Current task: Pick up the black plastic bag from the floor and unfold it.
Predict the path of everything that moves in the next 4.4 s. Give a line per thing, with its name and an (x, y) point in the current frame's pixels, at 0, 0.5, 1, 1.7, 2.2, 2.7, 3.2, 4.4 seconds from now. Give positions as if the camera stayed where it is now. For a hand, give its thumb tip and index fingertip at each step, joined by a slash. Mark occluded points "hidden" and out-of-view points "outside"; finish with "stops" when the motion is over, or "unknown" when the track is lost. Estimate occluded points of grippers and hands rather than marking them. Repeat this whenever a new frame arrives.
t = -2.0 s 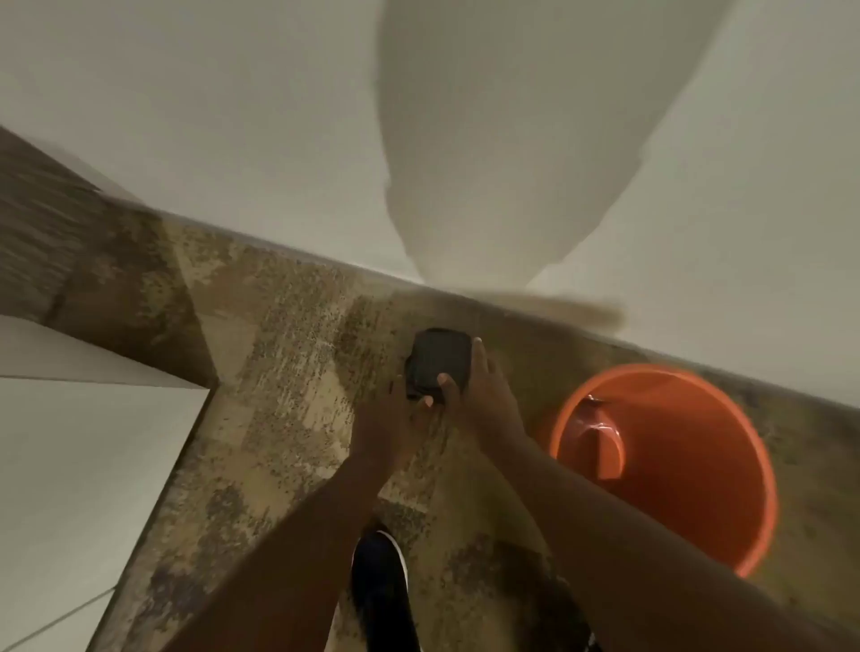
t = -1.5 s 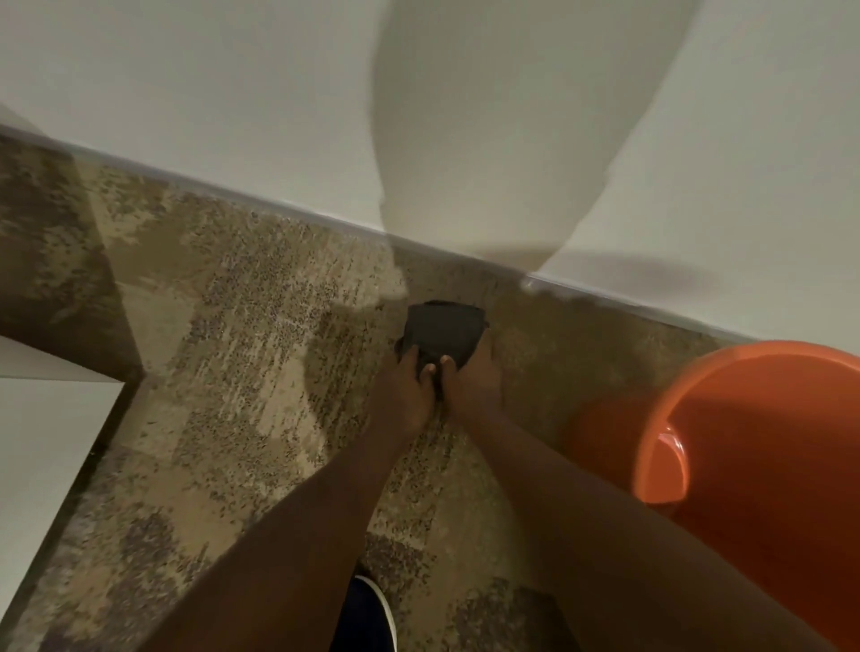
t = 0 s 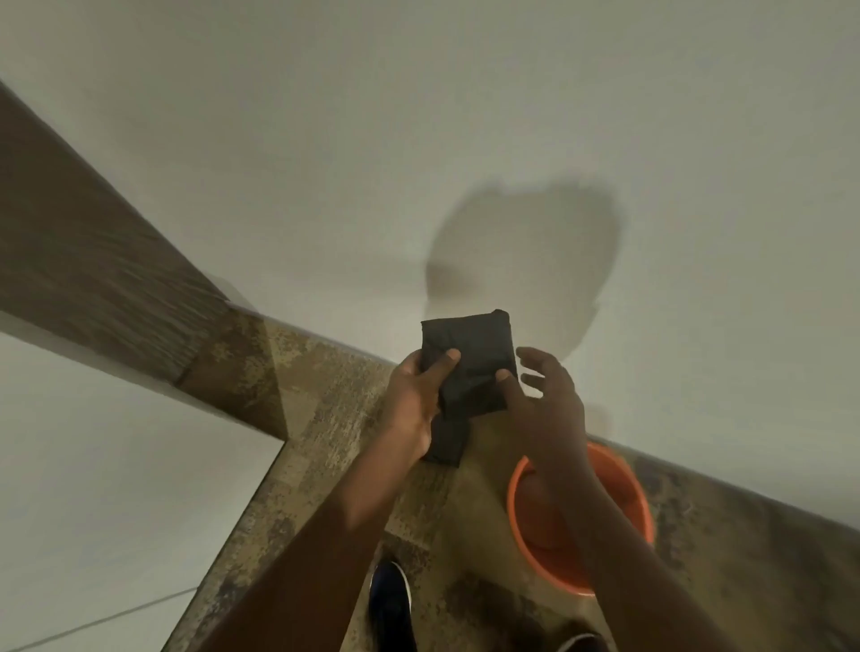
black plastic bag: (469, 360) (714, 221) (800, 129) outside outside outside outside hidden
left hand: (457, 351)/(453, 346) (643, 226)/(648, 230) (609, 80)/(622, 105) outside outside outside unknown
right hand: (506, 371)/(521, 348) (687, 266)/(671, 264) outside outside outside unknown

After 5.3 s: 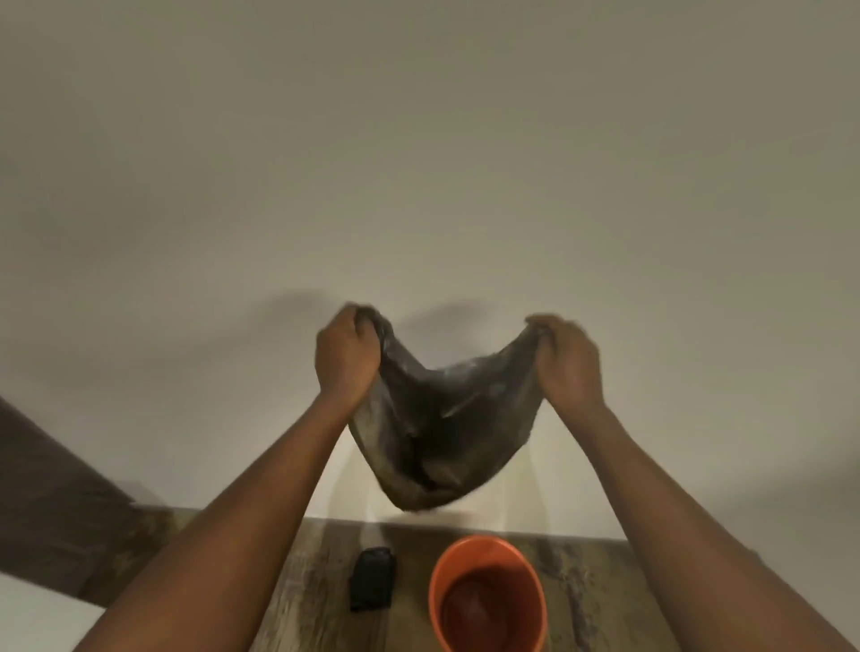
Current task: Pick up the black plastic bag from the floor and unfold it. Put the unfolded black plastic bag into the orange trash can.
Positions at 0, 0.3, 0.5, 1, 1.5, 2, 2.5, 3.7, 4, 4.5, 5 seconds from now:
black plastic bag: (443, 423) (414, 378) (429, 416) (451, 444) (471, 491) (506, 519) (519, 546) (489, 589) (479, 592) (475, 595) (468, 582)
left hand: (353, 318)/(367, 318) (394, 367)/(397, 384) (353, 337)/(368, 344) (389, 388)/(406, 401) (442, 441)/(445, 452) (424, 500)/(436, 509) (444, 543)/(456, 542) (446, 561)/(443, 568) (458, 560)/(448, 581) (427, 540)/(428, 552) (433, 547)/(429, 560)
right hand: (551, 330)/(531, 319) (480, 418)/(472, 409) (535, 371)/(526, 358) (547, 402)/(558, 426) (470, 494)/(478, 515) (553, 523)/(553, 526) (562, 554)/(563, 551) (521, 574)/(547, 556) (477, 554)/(475, 515) (491, 546)/(500, 550) (509, 528)/(519, 546)

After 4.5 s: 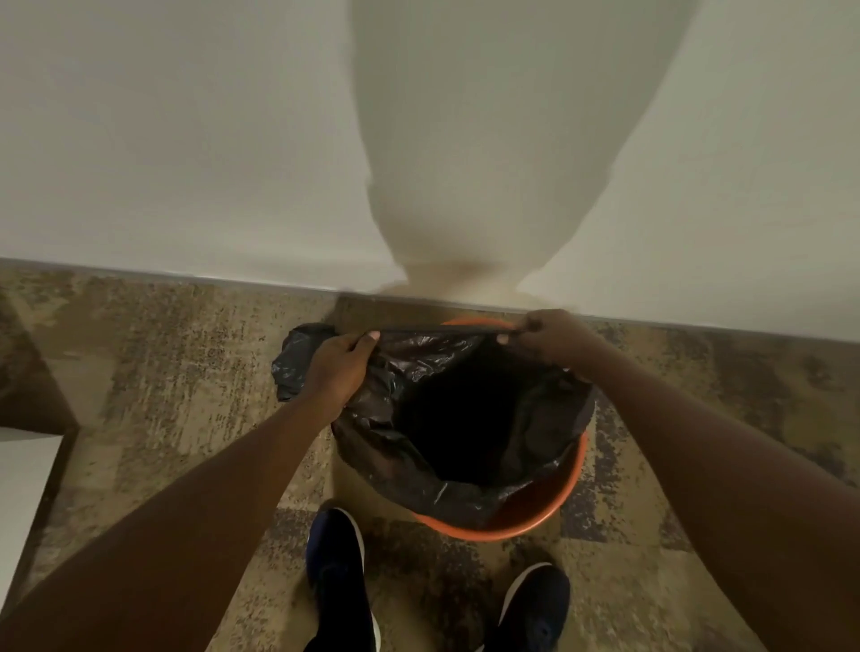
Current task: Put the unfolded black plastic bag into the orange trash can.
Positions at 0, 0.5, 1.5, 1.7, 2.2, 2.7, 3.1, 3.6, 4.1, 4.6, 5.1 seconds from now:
black plastic bag: (460, 419) (451, 389) (472, 385) (470, 387) (480, 391) (480, 389) (490, 392) (494, 413) (483, 427) stops
left hand: (372, 326)/(378, 345) (391, 334)/(383, 355) (394, 326)/(377, 348) (400, 329)/(387, 361) (387, 410)/(369, 415) (427, 436)/(431, 449) (406, 425)/(417, 449) (416, 456)/(415, 434) (392, 466)/(401, 466) (377, 443)/(395, 440) (375, 452)/(388, 454)
right hand: (501, 341)/(518, 347) (536, 308)/(550, 338) (546, 313)/(552, 353) (546, 346)/(550, 376) (587, 412)/(575, 410) (577, 445)/(589, 428) (575, 482)/(583, 461) (560, 495)/(588, 469) (555, 504)/(543, 496) (539, 497)/(524, 488) (529, 518)/(524, 508)

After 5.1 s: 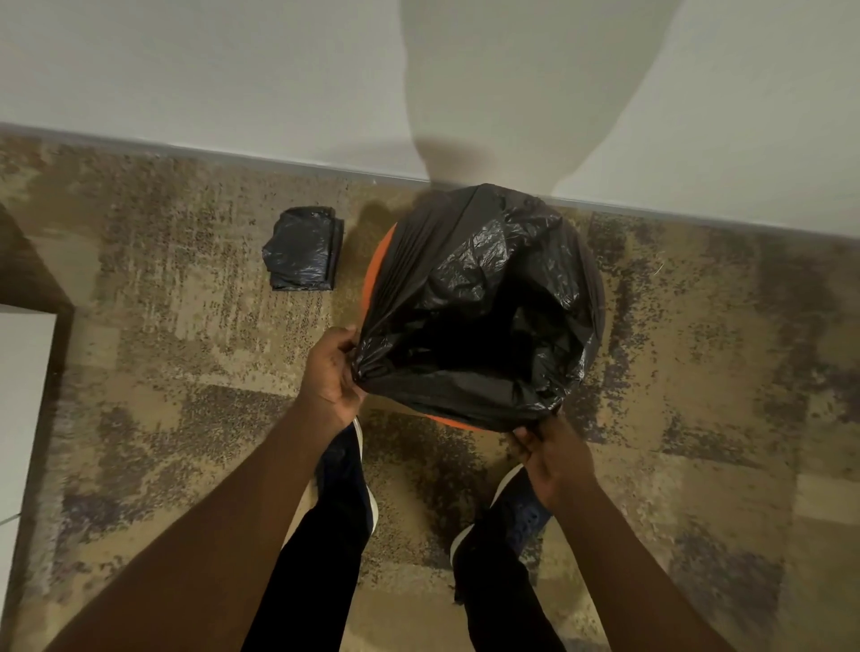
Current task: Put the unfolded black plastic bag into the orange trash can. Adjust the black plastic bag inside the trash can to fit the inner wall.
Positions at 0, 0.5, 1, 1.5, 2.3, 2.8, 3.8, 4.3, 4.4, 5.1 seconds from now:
left hand: (365, 332)/(380, 337) (357, 329)/(392, 335) (354, 259)/(362, 271) (357, 223)/(372, 246) (446, 343)/(451, 311) (465, 315)/(459, 300) (407, 181)/(412, 215) (408, 183)/(416, 222) (390, 172)/(401, 205) (387, 261)/(385, 288)
right hand: (529, 410)/(525, 399) (498, 434)/(493, 424) (606, 336)/(575, 343) (614, 296)/(579, 312) (483, 339)/(481, 320) (467, 306)/(473, 306) (580, 180)/(566, 213) (578, 215)/(566, 254) (609, 202)/(594, 239) (594, 301)/(586, 310)

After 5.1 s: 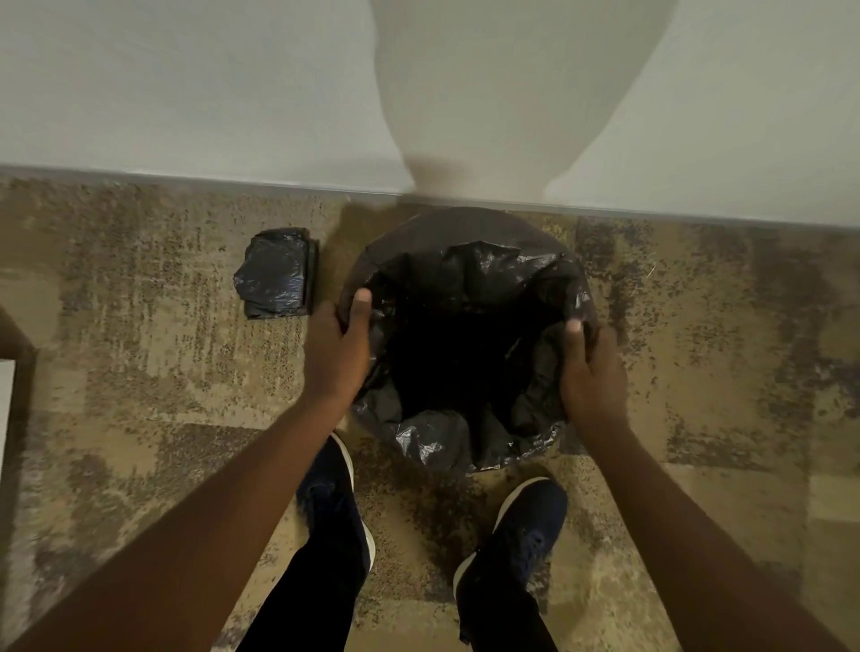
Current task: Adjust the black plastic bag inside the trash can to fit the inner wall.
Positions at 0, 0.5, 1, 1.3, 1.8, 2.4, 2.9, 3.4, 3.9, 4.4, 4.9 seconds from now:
black plastic bag: (468, 341) (464, 341) (471, 339) (466, 341) (466, 339) (652, 271) outside outside outside outside outside
orange trash can: (468, 341) (468, 341) (468, 341) (468, 341) (465, 339) (611, 277) outside outside outside outside outside
left hand: (359, 290)/(360, 318) (374, 322)/(358, 312) (362, 318)/(354, 317) (374, 310)/(337, 304) (361, 337)/(350, 324) (445, 294)/(426, 276) (787, 331)/(752, 295) outside outside outside outside
right hand: (586, 319)/(578, 328) (422, 306)/(422, 306) (455, 401)/(471, 382) (503, 325)/(535, 281) (576, 366)/(571, 363) outside/(823, 423) outside outside outside outside outside

